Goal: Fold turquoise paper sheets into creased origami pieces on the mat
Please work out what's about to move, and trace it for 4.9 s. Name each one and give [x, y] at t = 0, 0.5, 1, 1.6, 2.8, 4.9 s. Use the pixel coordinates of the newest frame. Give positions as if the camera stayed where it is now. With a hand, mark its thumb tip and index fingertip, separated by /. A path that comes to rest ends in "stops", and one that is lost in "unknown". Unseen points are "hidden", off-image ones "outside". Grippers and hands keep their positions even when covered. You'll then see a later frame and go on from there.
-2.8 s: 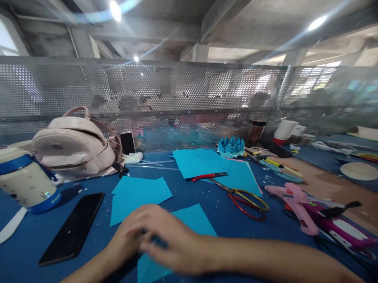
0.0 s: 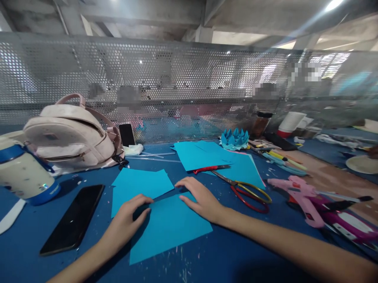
turquoise paper sheet: [169, 226] [167, 219] [167, 217] [167, 216] [164, 211] [159, 215]
left hand: [149, 207]/[156, 204] [145, 206]/[151, 197] [145, 205]/[151, 198] [144, 204]/[150, 199] [135, 191]/[137, 188] [141, 197]/[140, 189]
right hand: [181, 196]/[176, 188] [172, 189]/[170, 189] [174, 180]/[171, 183] [177, 176]/[173, 179] [173, 183]/[177, 190] [172, 186]/[181, 202]

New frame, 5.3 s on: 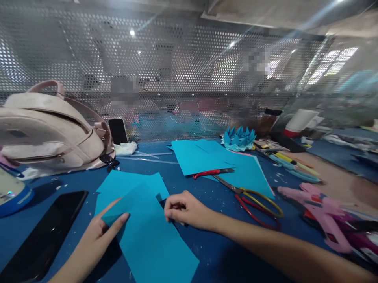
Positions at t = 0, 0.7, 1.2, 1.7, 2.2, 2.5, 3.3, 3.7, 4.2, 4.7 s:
turquoise paper sheet: [150, 234] [148, 246] [153, 238] [155, 237] [156, 260] [167, 255] [172, 260] [178, 267] [176, 265] [173, 264]
left hand: [130, 212]/[132, 198] [130, 222]/[136, 206] unknown
right hand: [163, 214]/[169, 221] [161, 226]/[168, 227] [162, 221]/[169, 223] [166, 214]/[171, 216] [162, 218]/[168, 219] [165, 210]/[169, 209] [188, 242]/[177, 230] [204, 276]/[178, 252] [208, 282]/[185, 255] [208, 267]/[186, 257]

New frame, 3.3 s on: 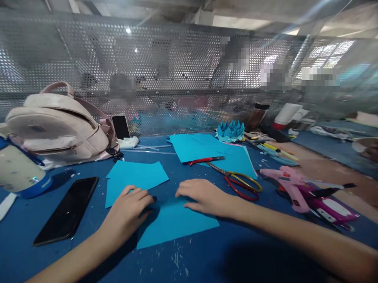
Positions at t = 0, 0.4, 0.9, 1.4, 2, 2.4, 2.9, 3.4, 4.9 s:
left hand: [146, 205]/[154, 206] [161, 236]/[172, 210] [148, 229]/[170, 215] [145, 224]/[167, 216] [144, 223]/[166, 209] [143, 225]/[166, 213] [151, 232]/[168, 225] [152, 234]/[167, 228] [153, 232]/[167, 228]
right hand: [184, 207]/[176, 199] [196, 228]/[177, 213] [199, 230]/[182, 215] [199, 221]/[183, 216] [199, 220]/[183, 215] [199, 221]/[182, 215] [199, 221]/[182, 215] [201, 218]/[183, 215] [203, 211]/[188, 214]

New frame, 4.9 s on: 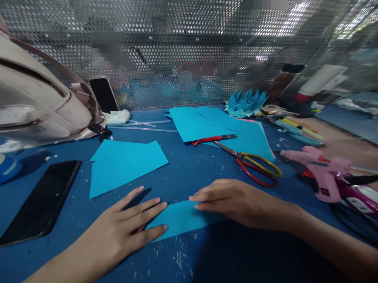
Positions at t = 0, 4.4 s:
turquoise paper sheet: [179, 218] [171, 221]
right hand: [216, 207]/[196, 209] [205, 241]/[179, 216]

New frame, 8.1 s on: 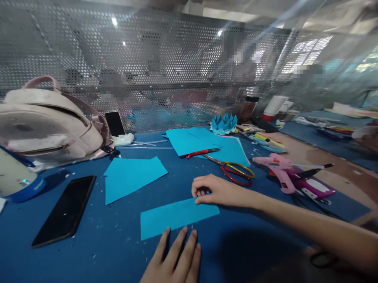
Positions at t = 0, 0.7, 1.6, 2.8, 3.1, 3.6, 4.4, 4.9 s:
turquoise paper sheet: [179, 215] [165, 219] [167, 222] [170, 185] [171, 178] [171, 173] [171, 183] [170, 185]
left hand: [196, 269]/[203, 247] [165, 204]/[164, 207] [166, 206]/[159, 215] [151, 183]/[143, 196] [147, 178]/[142, 189] [142, 174]/[139, 186] [156, 205]/[159, 182] [148, 186]/[154, 183]
right hand: [195, 204]/[197, 201] [175, 196]/[175, 198] [175, 191]/[178, 192] [189, 153]/[192, 157] [191, 151]/[195, 155] [192, 151]/[196, 154] [189, 156]/[191, 161] [187, 162]/[189, 168]

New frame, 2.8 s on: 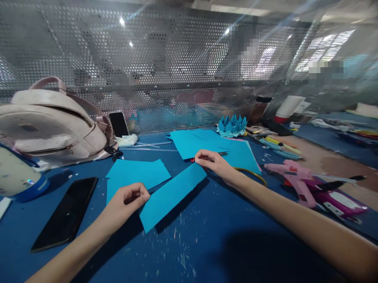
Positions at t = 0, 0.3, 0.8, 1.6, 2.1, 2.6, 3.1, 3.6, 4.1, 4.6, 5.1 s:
turquoise paper sheet: [172, 194] [174, 186] [174, 180] [174, 191] [173, 193] [171, 190] [169, 193] [168, 190] [170, 193] [169, 192] [167, 189]
left hand: [152, 192]/[144, 204] [148, 185]/[143, 197] [143, 180]/[139, 194] [157, 214]/[161, 188] [149, 193]/[156, 190] [145, 188]/[149, 188] [145, 186]/[150, 183] [149, 191]/[147, 183] [152, 199]/[149, 186] [153, 197]/[145, 186] [153, 192]/[151, 190]
right hand: [194, 159]/[198, 163] [197, 157]/[200, 160] [197, 156]/[201, 159] [194, 162]/[196, 166] [192, 169]/[194, 175] [190, 180]/[188, 173] [190, 177]/[191, 176] [191, 170]/[195, 176] [192, 167]/[194, 167] [192, 166]/[193, 164] [191, 170]/[194, 166]

